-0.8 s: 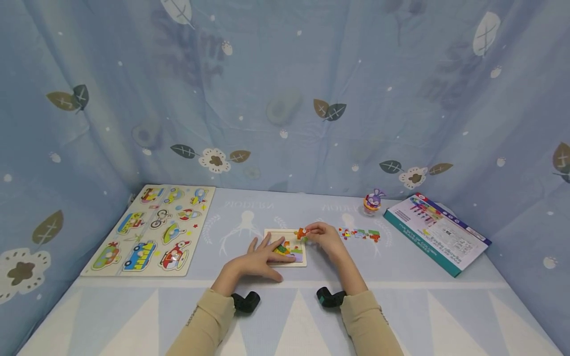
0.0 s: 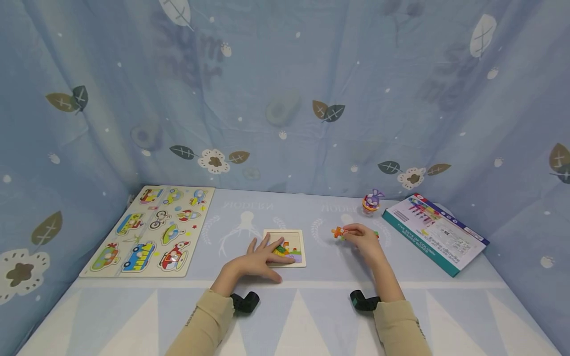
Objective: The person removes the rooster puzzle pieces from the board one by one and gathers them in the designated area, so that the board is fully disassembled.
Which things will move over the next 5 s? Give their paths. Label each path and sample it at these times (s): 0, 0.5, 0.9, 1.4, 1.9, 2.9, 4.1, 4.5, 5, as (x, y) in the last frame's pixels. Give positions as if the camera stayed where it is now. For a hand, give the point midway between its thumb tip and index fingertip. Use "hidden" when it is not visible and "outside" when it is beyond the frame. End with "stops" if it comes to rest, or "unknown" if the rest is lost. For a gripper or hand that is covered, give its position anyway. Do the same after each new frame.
orange rooster puzzle piece: (338, 232) (355, 235) (360, 237) (369, 242) (376, 245) (378, 250) hidden (378, 250) (378, 250)
right hand: (342, 231) (359, 233) (365, 235) (374, 239) (381, 243) (382, 248) (343, 229) (327, 228) (308, 231)

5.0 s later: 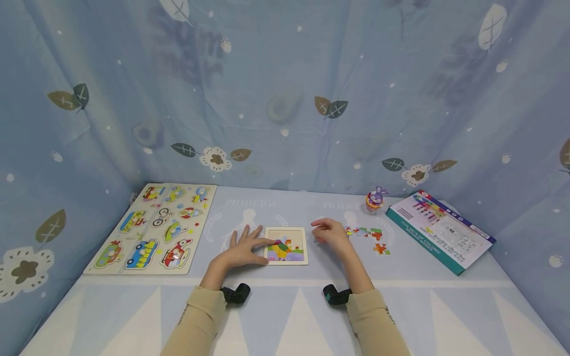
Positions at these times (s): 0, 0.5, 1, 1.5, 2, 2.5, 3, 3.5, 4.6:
green and yellow puzzle piece: (285, 246) (285, 246) (285, 245) (287, 242) (304, 238) (321, 238) (337, 239) (348, 241) (366, 249)
right hand: (310, 229) (290, 238) (282, 246) (286, 236) (304, 231) (321, 232) (338, 232) (349, 233) (366, 244)

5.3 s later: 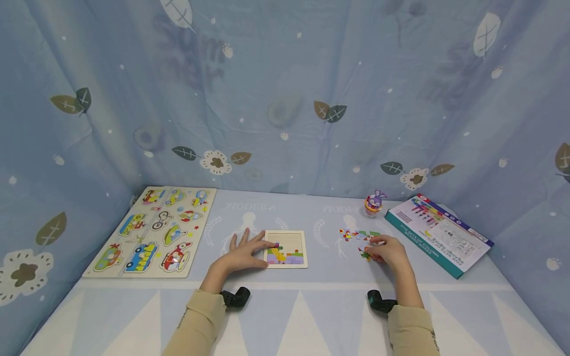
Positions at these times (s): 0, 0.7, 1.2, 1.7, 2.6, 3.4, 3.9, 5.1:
dark purple, red and green puzzle piece: (275, 248) (275, 248) (275, 248) (275, 248) (275, 248) (275, 248) (276, 246) (304, 241)
right hand: (366, 246) (353, 231) (342, 233) (330, 232) (296, 234) (275, 247) (274, 247) (306, 238)

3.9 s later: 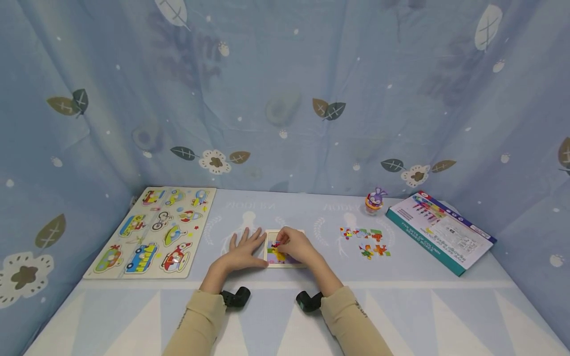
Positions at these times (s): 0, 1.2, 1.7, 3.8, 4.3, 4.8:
dark purple, red and green puzzle piece: (276, 245) (304, 241) (321, 241) (351, 243) stops
right hand: (274, 246) (307, 237) (323, 238) (353, 239) stops

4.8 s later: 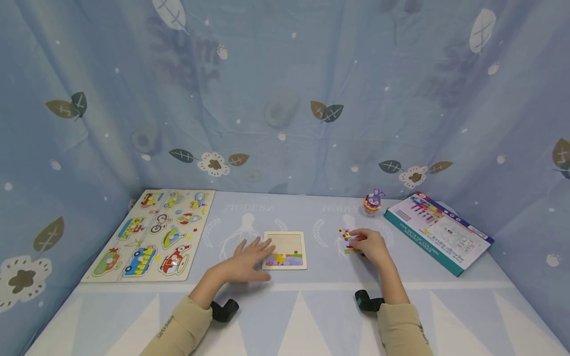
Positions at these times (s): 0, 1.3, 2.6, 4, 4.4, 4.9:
lavender and green corner puzzle piece: (296, 260) (295, 260) (312, 255) (358, 256) (370, 257) (380, 262)
left hand: (270, 262) (273, 287) unknown
right hand: (349, 240) (296, 257) (309, 249) (358, 250) (371, 251) (380, 257)

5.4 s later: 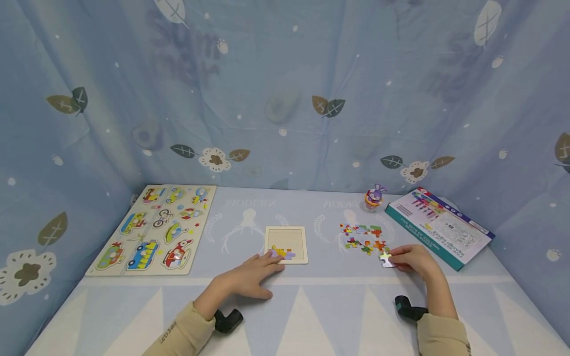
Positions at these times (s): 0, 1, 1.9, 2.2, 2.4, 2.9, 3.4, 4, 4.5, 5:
left hand: (274, 282) (274, 281) (272, 274) (267, 272) stops
right hand: (388, 259) (388, 259) (371, 239) (362, 237) (356, 236) (335, 234) (316, 236) (297, 246) (288, 256) (288, 255)

